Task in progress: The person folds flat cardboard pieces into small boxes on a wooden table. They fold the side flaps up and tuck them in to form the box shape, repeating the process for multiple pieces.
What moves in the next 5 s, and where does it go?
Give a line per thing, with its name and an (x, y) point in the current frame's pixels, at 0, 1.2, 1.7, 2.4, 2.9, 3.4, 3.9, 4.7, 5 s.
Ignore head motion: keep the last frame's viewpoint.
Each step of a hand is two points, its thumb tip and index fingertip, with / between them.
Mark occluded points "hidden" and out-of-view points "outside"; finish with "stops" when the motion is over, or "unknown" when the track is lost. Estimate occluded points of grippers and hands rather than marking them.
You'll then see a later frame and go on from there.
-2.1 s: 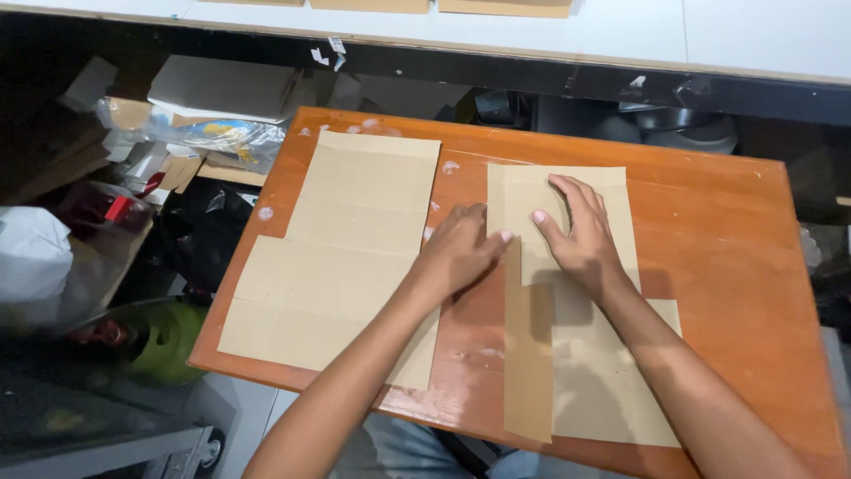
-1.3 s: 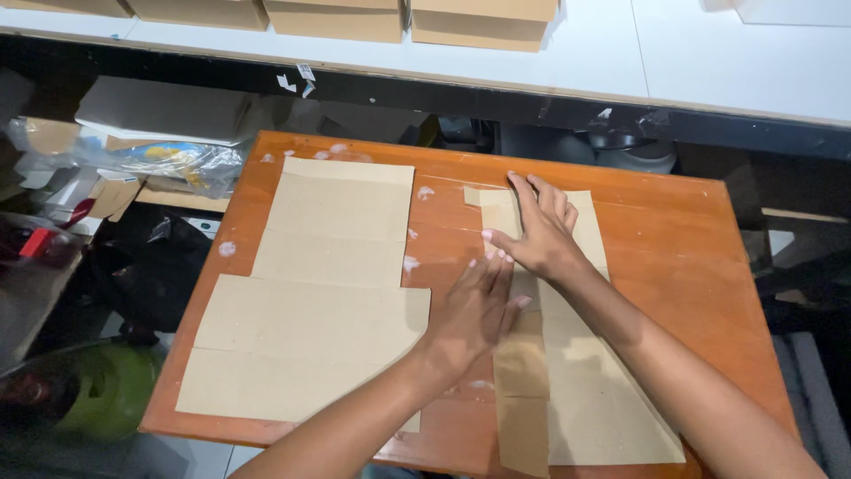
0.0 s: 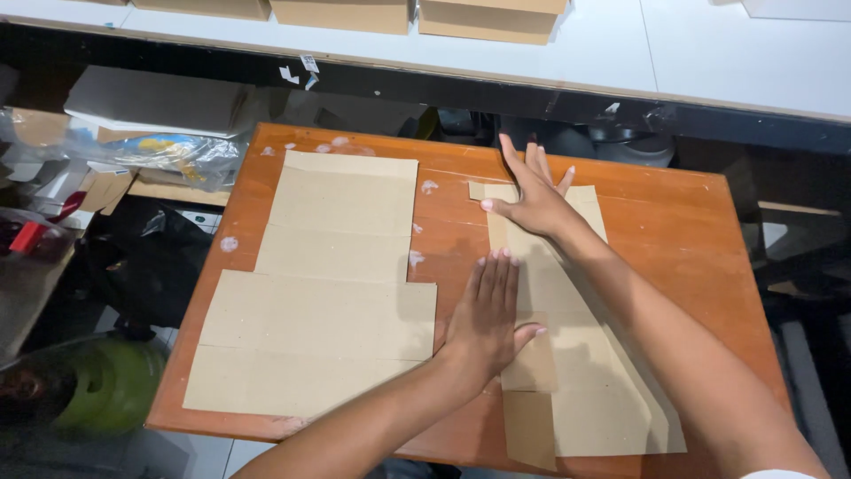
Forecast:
brown cardboard box blank: (558, 317) (564, 317) (560, 317) (558, 317) (569, 323) (574, 319) (570, 318) (560, 322) (565, 335)
left hand: (545, 331)/(513, 264) (515, 250)/(496, 214) (527, 291)/(495, 228) (528, 293)/(496, 230) (530, 259)/(502, 203) (524, 251)/(505, 208) (522, 253)/(502, 209) (521, 253)/(501, 213) (561, 264)/(567, 222)
right hand: (484, 209)/(503, 137) (486, 200)/(507, 160) (488, 197)/(496, 159) (489, 178)/(497, 156) (596, 190)/(611, 173) (593, 217)/(601, 184) (570, 198)/(569, 188) (562, 197)/(567, 179) (560, 213)/(567, 181)

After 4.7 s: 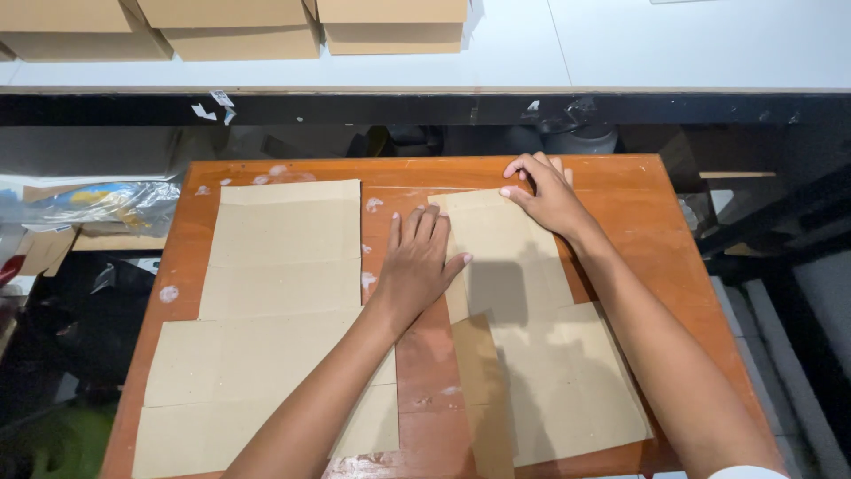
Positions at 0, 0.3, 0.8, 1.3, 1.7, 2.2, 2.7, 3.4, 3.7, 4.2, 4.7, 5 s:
brown cardboard box blank: (519, 319) (523, 332) (521, 333) (527, 336) (521, 335) (521, 331) (520, 333) (516, 336) (519, 337) (514, 334) stops
left hand: (470, 257)/(446, 219) (507, 262)/(510, 220) (504, 256)/(508, 221) (502, 253)/(505, 223) (501, 245)/(504, 224) (497, 249)/(510, 228) (499, 247)/(510, 228) (501, 249)/(513, 227) (509, 260)/(509, 229) (524, 283)/(508, 230) stops
right hand: (505, 196)/(507, 177) (504, 211)/(506, 179) (512, 213)/(507, 184) (540, 238)/(548, 206) (530, 244)/(518, 226) (525, 240)/(542, 218) (528, 256)/(536, 214) (510, 302)/(539, 223) (540, 341)/(588, 255) (539, 321)/(532, 290) (542, 290)/(561, 256) (542, 296)/(556, 258)

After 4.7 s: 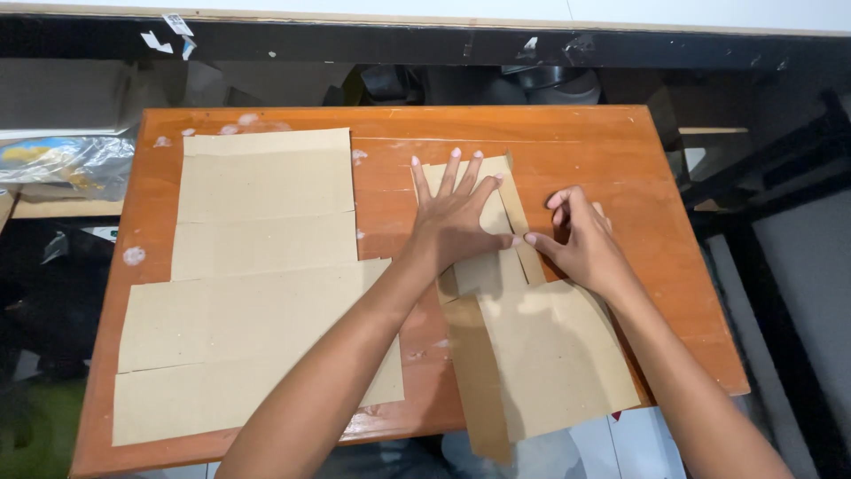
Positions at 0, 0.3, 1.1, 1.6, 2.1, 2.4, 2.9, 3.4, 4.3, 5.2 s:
left hand: (516, 244)/(500, 185) (515, 243)/(499, 186) (518, 243)/(502, 184) (519, 242)/(500, 183) (520, 241)/(499, 184) (519, 241)/(498, 181) (518, 239)/(499, 183) (515, 240)/(499, 182) (528, 308)/(534, 269) (520, 305)/(546, 261)
right hand: (532, 246)/(552, 211) (533, 251)/(547, 213) (528, 250)/(547, 213) (533, 277)/(551, 233) (529, 294)/(535, 239) (586, 331)/(626, 283) (574, 320)/(592, 271) (548, 340)/(534, 326) (552, 318)/(568, 245) (576, 371)/(615, 304)

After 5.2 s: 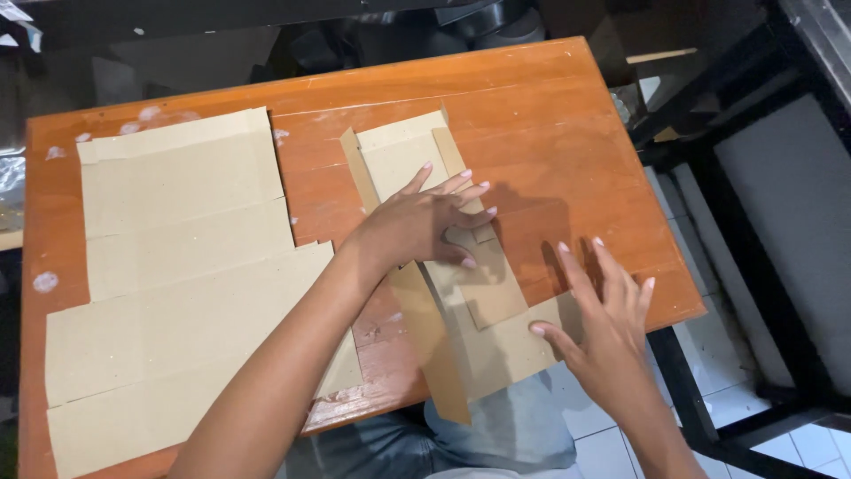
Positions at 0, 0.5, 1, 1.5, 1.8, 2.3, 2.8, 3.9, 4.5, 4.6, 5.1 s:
brown cardboard box blank: (449, 266) (448, 262) (464, 255) (481, 247) (470, 241) (458, 234) (457, 233) (483, 243) (473, 231) (470, 226) (461, 198)
left hand: (470, 267)/(493, 218) (462, 258)/(487, 213) (546, 398)/(555, 332) (506, 381)/(503, 317) (503, 374)/(514, 319) (508, 372)/(509, 323) (503, 370)/(510, 322) (466, 344)/(460, 287) (487, 351)/(466, 269) (500, 327)/(449, 225) (414, 266)/(376, 194)
right hand: (531, 324)/(562, 250) (565, 343)/(597, 292) (559, 345)/(554, 289) (558, 315)/(566, 270) (526, 360)/(505, 343) (516, 297)/(549, 226) (510, 293)/(540, 223) (522, 393)/(513, 276) (539, 266)/(562, 265) (537, 252)/(562, 214) (525, 231)/(501, 180)

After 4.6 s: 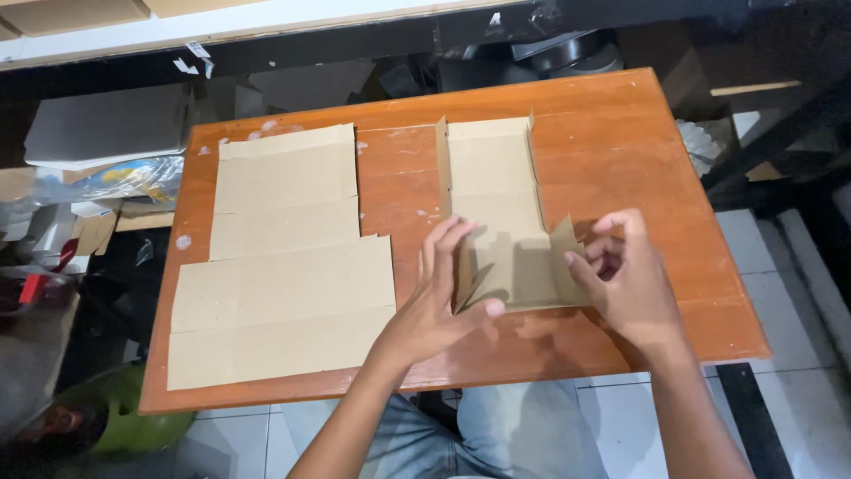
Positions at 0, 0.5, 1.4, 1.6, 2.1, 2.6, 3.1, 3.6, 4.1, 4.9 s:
brown cardboard box blank: (503, 226) (502, 205) (494, 216) (493, 215) (494, 201) (505, 220) (473, 182) (484, 156) (487, 151) (487, 162)
left hand: (511, 310)/(481, 221) (451, 259)/(429, 196) (464, 245)/(433, 190) (461, 242)/(439, 193) (458, 229)/(443, 208) (458, 232)/(434, 186) (435, 218)/(422, 187) (451, 177)/(430, 149) (409, 165)/(423, 136) (418, 166)/(431, 151)
right hand: (569, 260)/(599, 228) (558, 240)/(542, 192) (542, 264)/(564, 178) (530, 257)/(558, 176) (533, 231)/(536, 185) (554, 196)/(545, 205) (515, 174)/(518, 142) (537, 139)/(533, 99) (558, 135)/(595, 76) (571, 101)/(589, 86)

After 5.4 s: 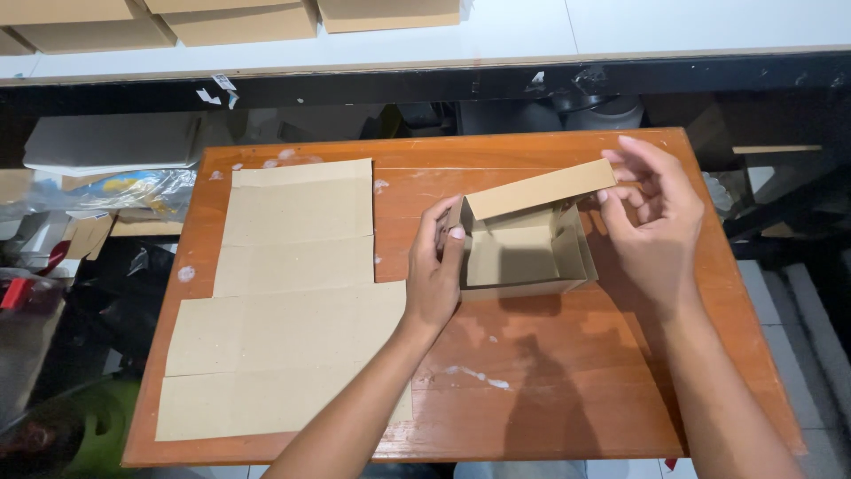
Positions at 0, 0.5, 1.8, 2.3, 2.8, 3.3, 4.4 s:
brown cardboard box blank: (525, 233) (528, 241) (531, 243) (538, 230) (538, 241) (525, 250) (511, 247)
left hand: (456, 228)/(459, 200) (456, 227)/(466, 208) (462, 233)/(468, 203) (462, 236)/(472, 209) (458, 243)/(475, 211) (446, 245)/(460, 204) (463, 265)/(455, 197)
right hand: (608, 188)/(619, 143) (625, 193)/(605, 164) (627, 234)/(609, 207) (626, 149)/(595, 129) (637, 197)/(613, 177) (591, 273)/(600, 244) (569, 283)/(582, 261)

